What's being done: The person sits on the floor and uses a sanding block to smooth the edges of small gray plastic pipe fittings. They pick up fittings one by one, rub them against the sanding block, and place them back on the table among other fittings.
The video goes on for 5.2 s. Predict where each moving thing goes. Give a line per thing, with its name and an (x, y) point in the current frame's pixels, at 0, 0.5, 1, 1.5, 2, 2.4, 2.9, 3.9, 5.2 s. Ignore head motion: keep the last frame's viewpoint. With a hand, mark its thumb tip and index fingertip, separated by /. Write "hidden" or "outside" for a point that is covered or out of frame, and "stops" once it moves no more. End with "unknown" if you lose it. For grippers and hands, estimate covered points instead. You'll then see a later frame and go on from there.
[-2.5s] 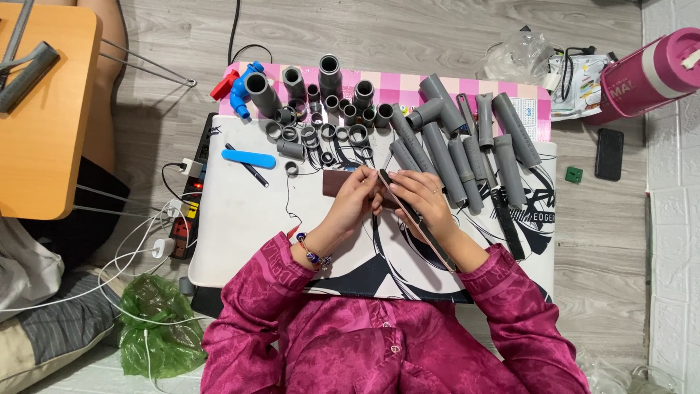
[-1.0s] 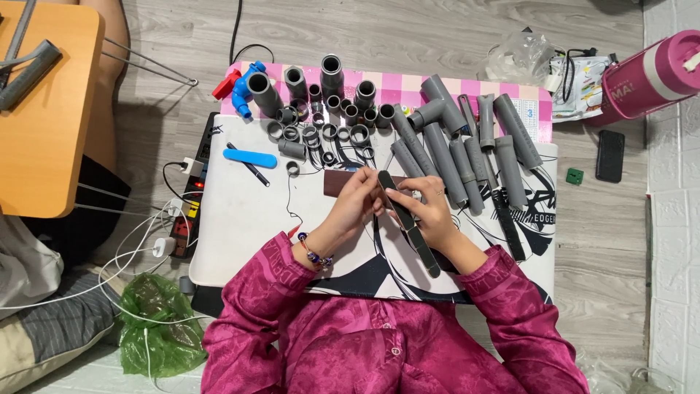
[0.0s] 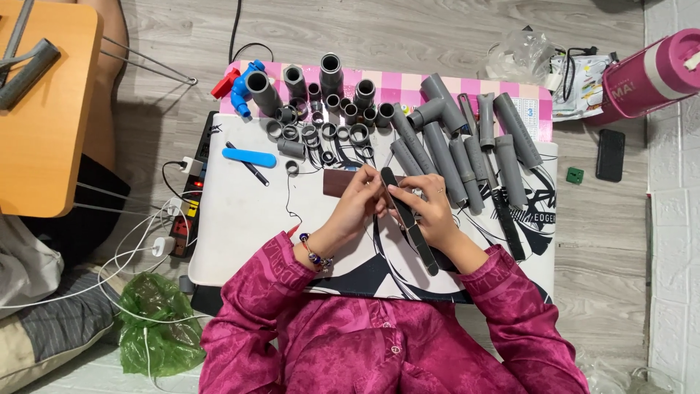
long black sanding file: (409, 220) (410, 219) (417, 221) (417, 225) (420, 231) (448, 196) (441, 181) (448, 178) (469, 175)
small gray pipe ring: hidden hidden (372, 173) (379, 181) (379, 183) (384, 188) hidden hidden (390, 200)
left hand: (378, 175)/(379, 180) (380, 181)/(380, 184) (363, 165)/(366, 172) (375, 175)/(374, 182) (373, 174)/(372, 180) (379, 181)/(378, 184) (396, 200)/(394, 200) (394, 195)/(392, 196) (389, 194)/(389, 197)
right hand: (387, 208)/(387, 186) (386, 209)/(388, 185) (391, 210)/(389, 189) (391, 211)/(388, 200) (391, 218)/(390, 202) (425, 195)/(419, 183) (421, 195)/(407, 197) (420, 192)/(409, 196) (446, 181)/(441, 205)

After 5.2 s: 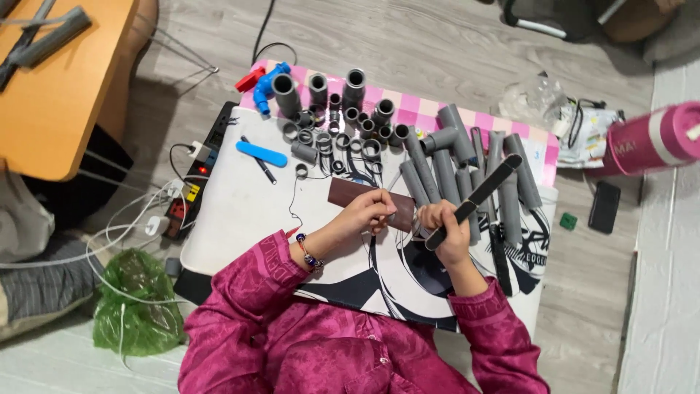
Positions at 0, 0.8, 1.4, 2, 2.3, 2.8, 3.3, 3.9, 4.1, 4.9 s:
long black sanding file: (472, 202) (471, 200) (476, 205) (478, 202) (482, 205) (463, 205) (452, 211) (456, 208) (456, 210) (455, 218)
small gray pipe ring: (392, 213) (386, 218) (381, 222) (383, 224) (384, 224) (385, 216) (403, 221) stops
left hand: (392, 208)/(391, 210) (390, 225)/(392, 225) (381, 215)/(384, 217) (384, 217)/(385, 220) (384, 216)/(387, 217) (387, 210)/(390, 209) (395, 228)/(399, 216) (394, 214)/(398, 205) (392, 215)/(397, 205) (395, 221)/(397, 211)
right hand: (450, 205)/(441, 227) (449, 200)/(441, 224) (453, 205)/(442, 226) (456, 204)/(443, 224) (461, 203)/(443, 225) (451, 206)/(427, 221) (421, 225)/(418, 216) (409, 219)/(415, 214) (402, 224)/(411, 216) (394, 232)/(405, 225)

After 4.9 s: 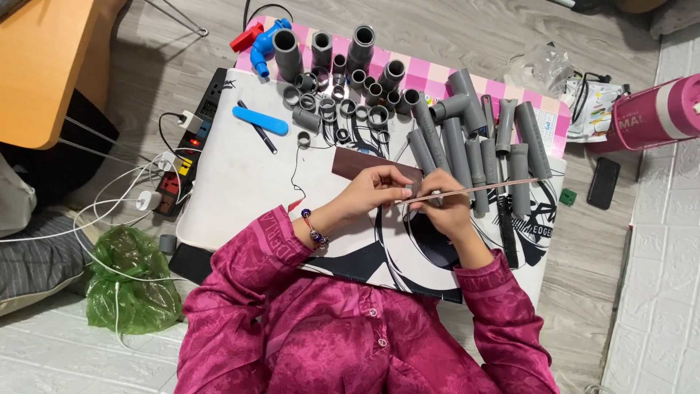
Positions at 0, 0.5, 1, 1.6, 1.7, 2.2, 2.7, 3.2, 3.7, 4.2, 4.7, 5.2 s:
long black sanding file: (470, 189) (495, 178) (490, 179) (494, 175) (493, 175) (495, 175) (494, 173) (497, 175) (495, 174) (490, 172) (495, 173) (497, 173)
small gray pipe ring: (410, 192) (396, 163) (388, 164) (333, 124) (332, 125) (326, 124) hidden hidden hidden (336, 119) stops
left hand: (407, 194)/(408, 183) (391, 158)/(399, 151) (386, 158)/(386, 154) (341, 131)/(344, 117) (339, 129)/(341, 119) (338, 120)/(332, 122) (336, 108)/(337, 125) (355, 120)/(357, 106) (353, 115)/(352, 111) (318, 115)/(323, 110) (279, 91)/(294, 88) (299, 96)/(301, 87)
right hand: (407, 205)/(418, 198) (442, 186)/(450, 182) (435, 186)/(444, 182) (443, 177)/(450, 176) (442, 177)/(450, 176) (442, 176)/(451, 176) (443, 176)/(451, 175) (445, 175)/(453, 176) (439, 176)/(449, 176) (436, 177)/(445, 172) (439, 169)/(450, 171) (442, 168)/(452, 173)

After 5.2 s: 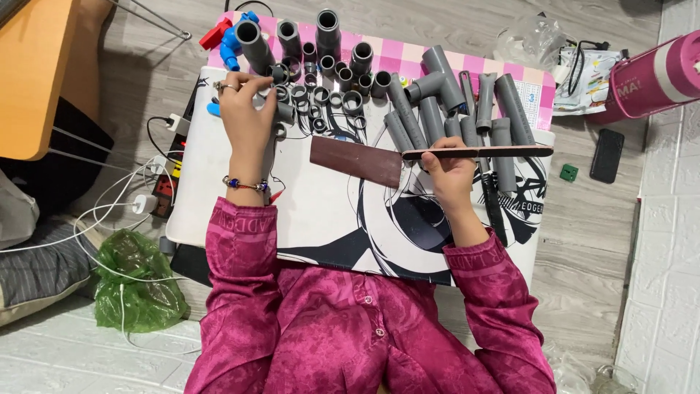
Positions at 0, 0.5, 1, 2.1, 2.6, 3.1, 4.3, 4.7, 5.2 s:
small gray pipe ring: (311, 80) (311, 80) (311, 80) (311, 80) (311, 80) (311, 80) (306, 80) (348, 110) (396, 162)
left hand: (273, 91)/(273, 81) (268, 88)/(266, 84) (267, 89)/(265, 85) (267, 95)/(269, 90) (299, 89)/(301, 83) (297, 64)/(293, 62) (304, 79)/(295, 78) (350, 115)/(351, 103) (400, 161)/(400, 151)
right hand: (421, 151)/(433, 156) (425, 154)/(437, 149) (424, 154)/(436, 149) (425, 152)/(436, 147) (424, 148)/(434, 154) (426, 151)/(438, 147) (427, 152)/(438, 149) (428, 148)/(435, 156) (420, 158)/(421, 165)

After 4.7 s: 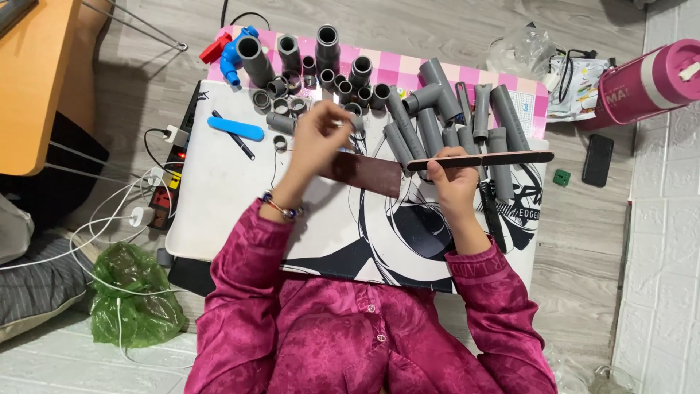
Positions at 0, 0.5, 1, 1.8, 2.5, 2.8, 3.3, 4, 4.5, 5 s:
long black sanding file: (480, 161) (470, 166) (471, 160) (461, 160) (459, 159) (473, 160) (461, 159) (462, 156) (479, 150) (494, 150)
small gray pipe ring: (350, 123) (398, 173) (398, 171) (397, 177) (398, 179) (396, 179) (400, 186) (409, 184) stops
left hand: (352, 127)/(353, 115) (401, 172)/(402, 162) (398, 172)/(400, 161) (398, 189)/(404, 166) (399, 186)/(404, 168) (398, 186)/(401, 171) (400, 189)/(399, 180) (404, 192)/(413, 177) (404, 187)/(418, 161) (397, 181)/(409, 174)
right hand: (429, 159)/(436, 166) (421, 168)/(422, 175) (421, 166)/(424, 174) (414, 169)/(417, 174) (420, 168)/(419, 180) (431, 165)/(432, 177) (423, 175)/(425, 180) (431, 172)/(436, 173) (447, 161)/(448, 162) (471, 149)/(466, 153)

